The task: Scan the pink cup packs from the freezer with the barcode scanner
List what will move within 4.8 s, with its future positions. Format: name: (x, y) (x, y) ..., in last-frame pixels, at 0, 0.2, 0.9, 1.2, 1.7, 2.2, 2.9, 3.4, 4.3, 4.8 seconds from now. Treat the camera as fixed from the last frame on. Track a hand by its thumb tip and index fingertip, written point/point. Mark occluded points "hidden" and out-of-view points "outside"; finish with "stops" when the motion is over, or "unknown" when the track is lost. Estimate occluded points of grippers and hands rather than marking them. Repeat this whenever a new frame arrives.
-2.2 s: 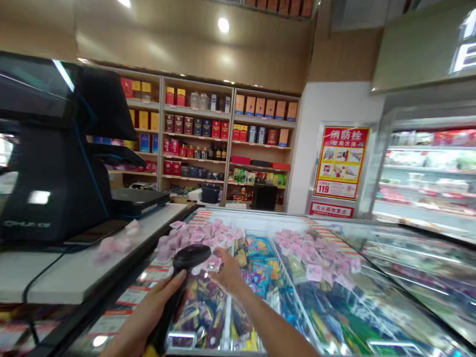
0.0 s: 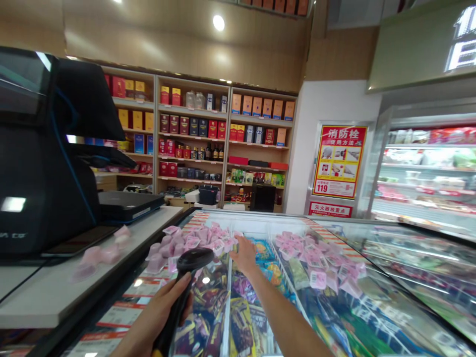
black and yellow barcode scanner: (183, 286) (183, 287) (208, 287) (217, 283) (242, 270) (281, 256) (281, 262) (288, 267) (335, 264) (308, 270)
pink cup pack: (232, 243) (236, 238) (250, 245) (264, 247) hidden hidden hidden hidden hidden hidden
pink cup pack: hidden hidden (238, 237) (238, 237) (238, 237) (238, 237) (240, 240) (244, 246) hidden hidden
left hand: (194, 274)/(192, 299) (194, 273)/(191, 297) (220, 275)/(217, 294) (228, 271)/(226, 289) (252, 259)/(250, 274) (262, 241)/(263, 245) (241, 246)/(240, 241) (245, 248)/(242, 248) (253, 250)/(249, 237) (229, 252)/(227, 239)
right hand: (234, 251)/(235, 237) (227, 250)/(227, 241) (255, 253)/(254, 236) (268, 253)/(265, 242) (295, 260)/(290, 249) (279, 243)/(273, 247) (279, 245)/(273, 260) (283, 248)/(280, 263) (328, 249)/(329, 257) (303, 253)/(297, 262)

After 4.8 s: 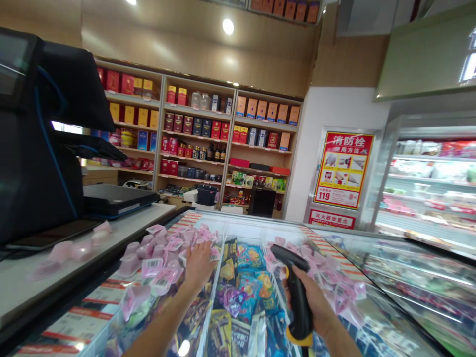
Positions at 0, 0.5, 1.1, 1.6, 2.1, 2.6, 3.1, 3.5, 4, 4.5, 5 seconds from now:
black and yellow barcode scanner: (296, 288) (279, 301) (327, 283) (317, 285) (268, 291) (263, 301) (261, 305) (257, 310) (289, 286) (298, 281) (272, 296)
pink cup pack: (215, 254) (224, 256) (258, 257) hidden hidden hidden hidden hidden hidden hidden hidden
pink cup pack: hidden hidden hidden hidden (194, 257) (197, 262) (203, 265) (207, 261) (219, 264) (253, 258) (251, 261)
left hand: (212, 258)/(212, 244) (221, 262)/(223, 244) (257, 272)/(256, 258) (233, 261)/(231, 245) (192, 263)/(193, 253) (198, 270)/(197, 258) (201, 274)/(201, 265) (204, 268)/(206, 258) (213, 272)/(214, 262) (253, 265)/(250, 260) (170, 280)/(181, 267)
right hand: (291, 267)/(284, 277) (274, 277)/(268, 296) (321, 264)/(319, 274) (310, 266)/(310, 276) (265, 269)/(260, 286) (259, 278)/(253, 293) (256, 281)/(250, 300) (252, 285)/(246, 311) (284, 266)/(280, 276) (295, 262)/(291, 275) (267, 272)/(261, 292)

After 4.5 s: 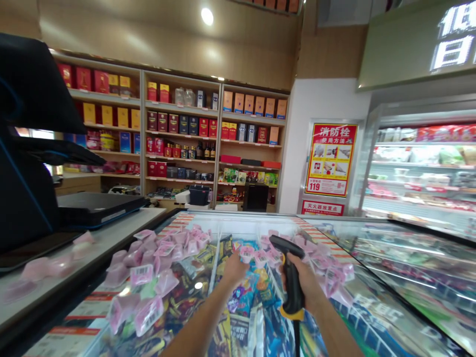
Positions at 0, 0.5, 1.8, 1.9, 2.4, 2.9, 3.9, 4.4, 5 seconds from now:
black and yellow barcode scanner: (291, 272) (266, 289) (274, 283) (278, 280) (282, 275) (274, 281) (261, 297) (281, 281) (282, 281)
pink cup pack: (166, 283) (170, 280) (211, 258) (215, 262) (245, 252) (241, 259) hidden hidden hidden
pink cup pack: (149, 314) (149, 314) (149, 314) (149, 314) (175, 317) (202, 321) (209, 259) (227, 256) (249, 253)
left hand: (248, 261)/(244, 256) (162, 286)/(173, 271) (209, 248)/(212, 251) (213, 249)/(216, 250) (249, 246)/(251, 244) (201, 308)/(208, 282) (210, 266)/(210, 251) unknown
right hand: (286, 254)/(283, 266) (260, 266)/(256, 287) (270, 262)/(263, 277) (274, 260)/(268, 272) (280, 257)/(273, 270) (271, 261)/(265, 268) (255, 270)/(250, 291) (278, 259)/(272, 275) (277, 261)/(274, 276)

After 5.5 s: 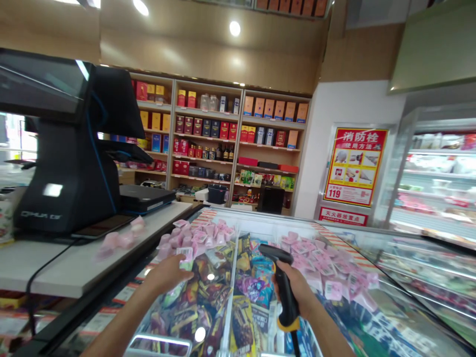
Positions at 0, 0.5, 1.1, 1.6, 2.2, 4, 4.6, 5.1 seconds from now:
black and yellow barcode scanner: (283, 282) (276, 284) (275, 287) (315, 274) (311, 277) (308, 273) (314, 274) (278, 271)
pink cup pack: (190, 270) (204, 263) (230, 246) (245, 251) (272, 251) hidden hidden hidden
pink cup pack: hidden hidden hidden hidden hidden (238, 246) (274, 253) hidden
pink cup pack: (184, 255) (184, 255) (184, 255) (184, 255) (184, 255) (184, 255) (184, 255) (200, 254)
left hand: (187, 274)/(185, 259) (208, 254)/(206, 251) (229, 240)/(230, 242) (246, 244)/(242, 243) (252, 245)/(251, 239) (240, 244)/(236, 243) (276, 256)/(272, 251) (191, 249)/(194, 243)
right hand: (278, 261)/(273, 278) (272, 264)/(266, 283) (270, 265)/(263, 279) (309, 256)/(306, 267) (307, 258)/(303, 271) (302, 256)/(299, 269) (309, 257)/(307, 270) (273, 253)/(271, 267)

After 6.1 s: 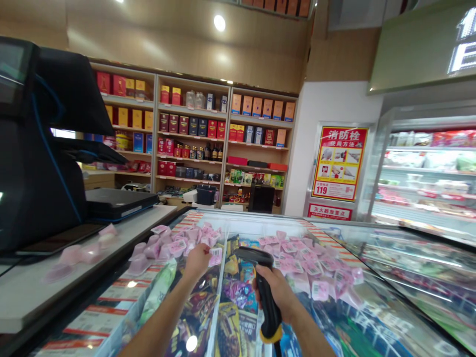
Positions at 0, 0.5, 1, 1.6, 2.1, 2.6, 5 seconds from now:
black and yellow barcode scanner: (263, 288) (296, 270) (294, 272) (270, 284) (265, 293) (295, 274) (295, 276)
pink cup pack: (215, 257) (252, 260) hidden hidden hidden hidden hidden
pink cup pack: hidden hidden hidden (204, 243) (215, 246) (239, 264) hidden
left hand: (213, 250)/(210, 252) (249, 256)/(246, 256) (231, 249)/(231, 243) (205, 240)/(203, 239) (212, 239)/(214, 241) (235, 251)/(234, 250) (245, 252)/(242, 251)
right hand: (258, 264)/(256, 283) (292, 254)/(290, 266) (289, 254)/(287, 269) (265, 263)/(261, 282) (258, 270)/(254, 284) (290, 256)/(286, 270) (289, 257)/(287, 274)

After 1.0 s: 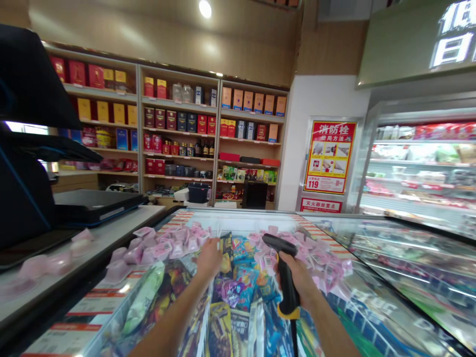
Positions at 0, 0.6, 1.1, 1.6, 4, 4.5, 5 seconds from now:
black and yellow barcode scanner: (285, 271) (260, 285) (254, 295) (285, 273) (285, 275) (279, 280) (271, 284)
pink cup pack: hidden (191, 245) (204, 247) (229, 264) hidden hidden hidden
pink cup pack: hidden hidden hidden hidden (238, 261) (252, 255) hidden
left hand: (220, 249)/(221, 243) (192, 242)/(191, 241) (199, 240)/(202, 241) (225, 251)/(224, 250) (235, 252)/(233, 250) (239, 242)/(236, 236) (208, 239)/(206, 235)
right hand: (280, 252)/(277, 267) (254, 263)/(251, 283) (247, 272)/(242, 287) (280, 254)/(276, 268) (279, 255)/(278, 273) (274, 258)/(273, 277) (264, 263)/(262, 280)

